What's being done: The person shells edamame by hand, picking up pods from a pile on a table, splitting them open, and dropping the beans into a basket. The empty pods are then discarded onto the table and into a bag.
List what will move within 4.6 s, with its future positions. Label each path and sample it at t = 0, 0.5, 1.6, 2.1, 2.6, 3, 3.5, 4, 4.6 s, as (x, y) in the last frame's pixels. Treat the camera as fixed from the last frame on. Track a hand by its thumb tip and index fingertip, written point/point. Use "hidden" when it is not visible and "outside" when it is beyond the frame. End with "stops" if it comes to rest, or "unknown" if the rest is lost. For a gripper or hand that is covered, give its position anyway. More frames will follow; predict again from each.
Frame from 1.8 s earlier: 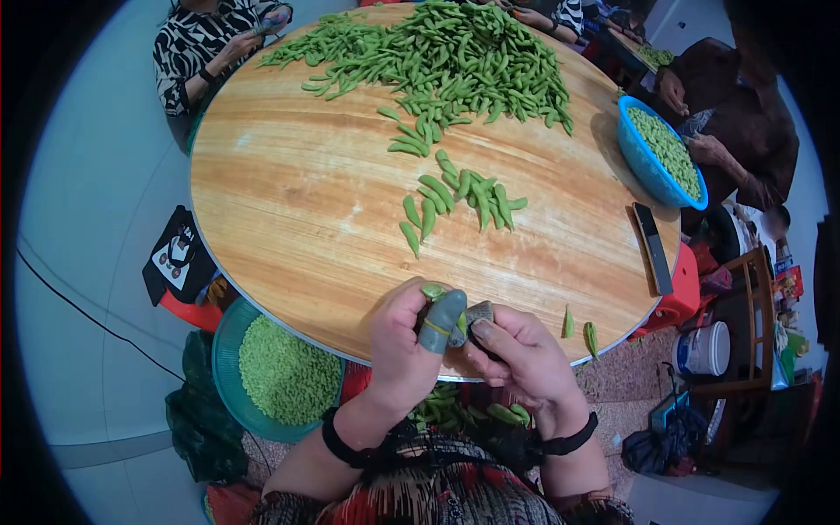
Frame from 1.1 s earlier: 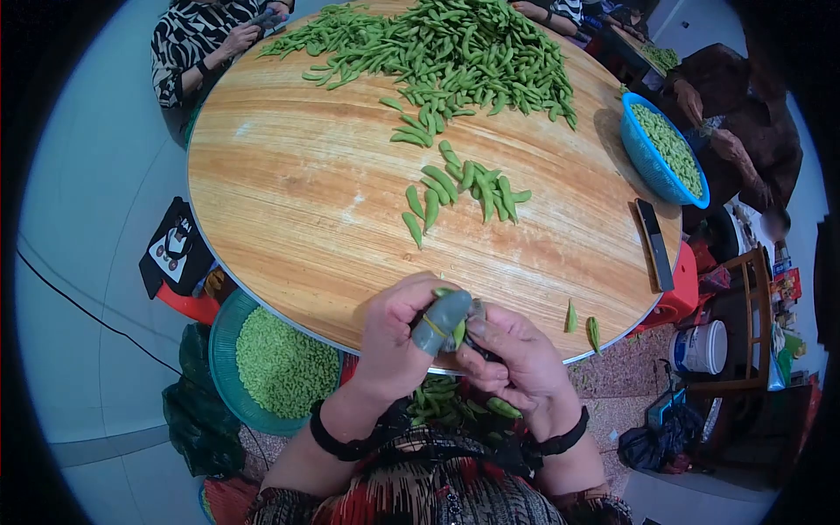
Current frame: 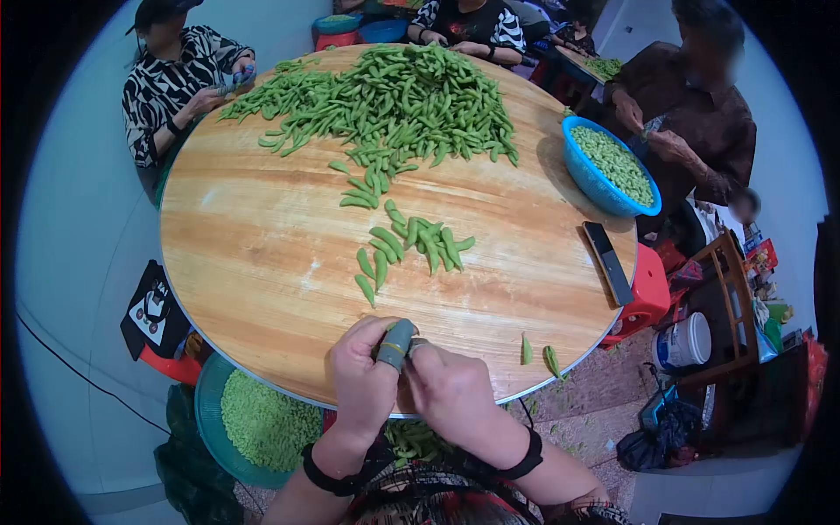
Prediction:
green edamame pod: hidden hidden (409, 344) (363, 341) (317, 330) (351, 351) hidden hidden hidden
green edamame pod: (365, 289) (365, 289) (365, 289) (365, 289) (369, 306) (373, 322) (381, 323) (393, 344) (407, 370)
left hand: (399, 332)/(410, 333) (395, 333)/(412, 318) (370, 338)/(384, 328) (376, 350)/(370, 337) (307, 319)/(320, 325) (354, 341)/(358, 339) (355, 369)/(356, 355) (382, 341)/(385, 328) (389, 347)/(390, 345)
right hand: (405, 366)/(420, 365) (405, 351)/(413, 353) (420, 358)/(422, 371) (388, 357)/(396, 372) (378, 295)/(380, 286) (393, 334)/(398, 322) (400, 367)/(404, 342) (404, 348)/(415, 341) (420, 365)/(420, 388)

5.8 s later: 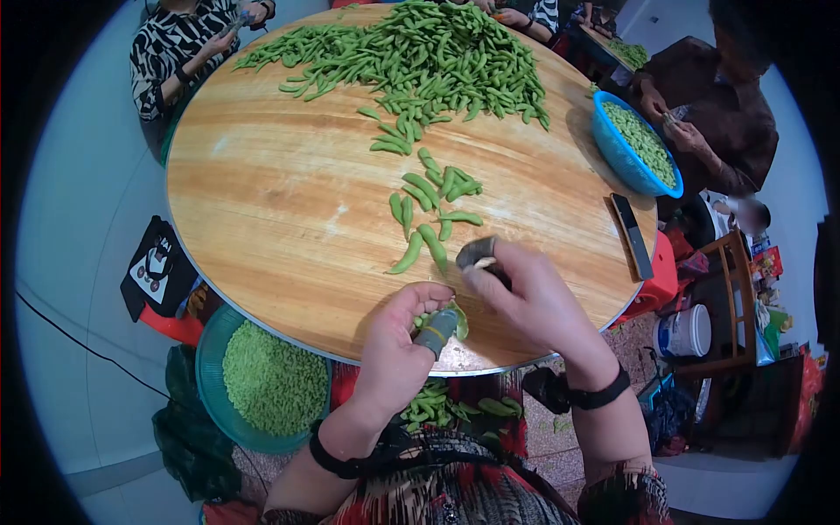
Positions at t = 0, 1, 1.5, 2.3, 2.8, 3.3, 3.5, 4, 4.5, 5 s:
long green edamame pod: (409, 253) (432, 285) (455, 303) (481, 291) (468, 300) (453, 282) (462, 292) (450, 269) (501, 379) hidden
slender green edamame pod: (461, 218) (461, 218) (461, 218) (461, 218) (461, 218) (461, 218) (461, 218) (461, 218) (466, 215) (447, 290)
handful of shelled beans: (421, 322) hidden hidden (448, 313) hidden hidden hidden (428, 306) (418, 304) (406, 301)
left hand: (445, 324)/(455, 291) (417, 286)/(426, 271) (438, 300)/(452, 293) (476, 298)/(466, 256) (470, 298)/(474, 267) (466, 293)/(470, 283) (471, 311)/(470, 302) (459, 300)/(458, 285) (462, 339)/(482, 314) (443, 292)/(435, 289)
right hand: (471, 280)/(479, 274) (451, 292)/(452, 303) (474, 304)/(470, 326) (512, 259)/(514, 255) (497, 295)/(502, 290) (502, 312)/(495, 335) (498, 309)/(489, 329) (481, 296)/(479, 309) (485, 228)/(493, 223) (486, 318)/(488, 346)

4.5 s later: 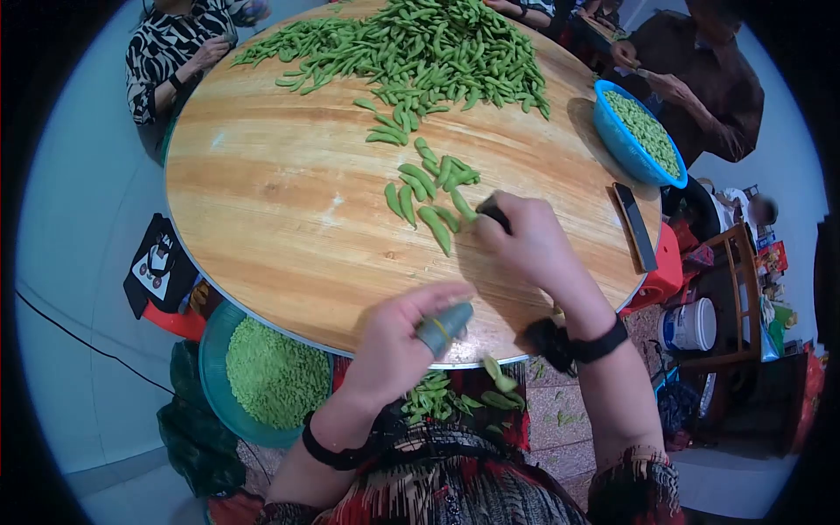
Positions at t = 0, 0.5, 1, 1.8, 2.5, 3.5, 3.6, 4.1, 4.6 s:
slender green edamame pod: (462, 205) (440, 281) (445, 283) hidden hidden hidden hidden hidden hidden
large green edamame pod: (436, 228) (436, 228) (436, 228) (436, 228) (436, 228) (446, 300) (437, 292) (440, 297) (450, 327)
short green edamame pod: (448, 218) (448, 218) (448, 218) (448, 218) (447, 215) hidden hidden (415, 279) (415, 279)
handful of shelled beans: (411, 295) (398, 293) (423, 312) (466, 316) hidden hidden hidden hidden hidden
left hand: (457, 332)/(478, 306) (435, 283)/(428, 281) (471, 310)/(471, 293) (453, 330)/(480, 280) (228, 368)/(222, 345) (438, 303)/(443, 299) (454, 309)/(456, 300) (414, 314)/(427, 286) (432, 320)/(443, 288)
right hand: (482, 218)/(490, 212) (479, 310)/(482, 339) (477, 313)/(475, 334) (474, 287)/(469, 271) (462, 227)/(474, 220) (472, 306)/(466, 329) (464, 313)/(457, 333) (465, 305)/(456, 319) (452, 309)/(453, 307)

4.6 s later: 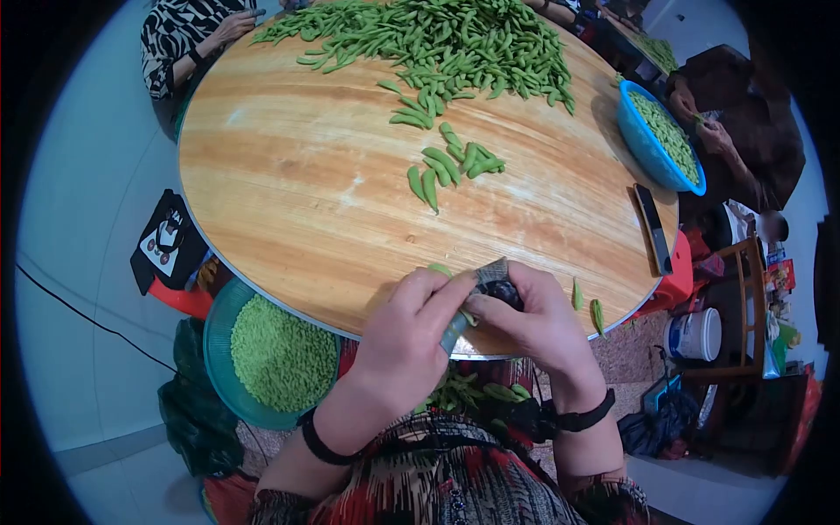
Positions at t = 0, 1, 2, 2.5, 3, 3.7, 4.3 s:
short green edamame pod: (440, 269) (470, 276) (484, 292) (505, 304) hidden hidden hidden
green edamame pod: hidden hidden hidden (497, 162) (482, 163) (471, 268) (464, 273)
left hand: (453, 307)/(467, 276) (482, 287)/(479, 271) (476, 309)/(479, 236) (469, 297)/(491, 275) (410, 244)/(420, 255) (462, 280)/(470, 267) (468, 289)/(473, 273)
right hand: (475, 298)/(475, 295) (496, 300)/(484, 316) (486, 271)/(478, 283) (497, 259)/(495, 271) (500, 163)/(504, 153) (506, 289)/(498, 318) (489, 290)/(487, 316)

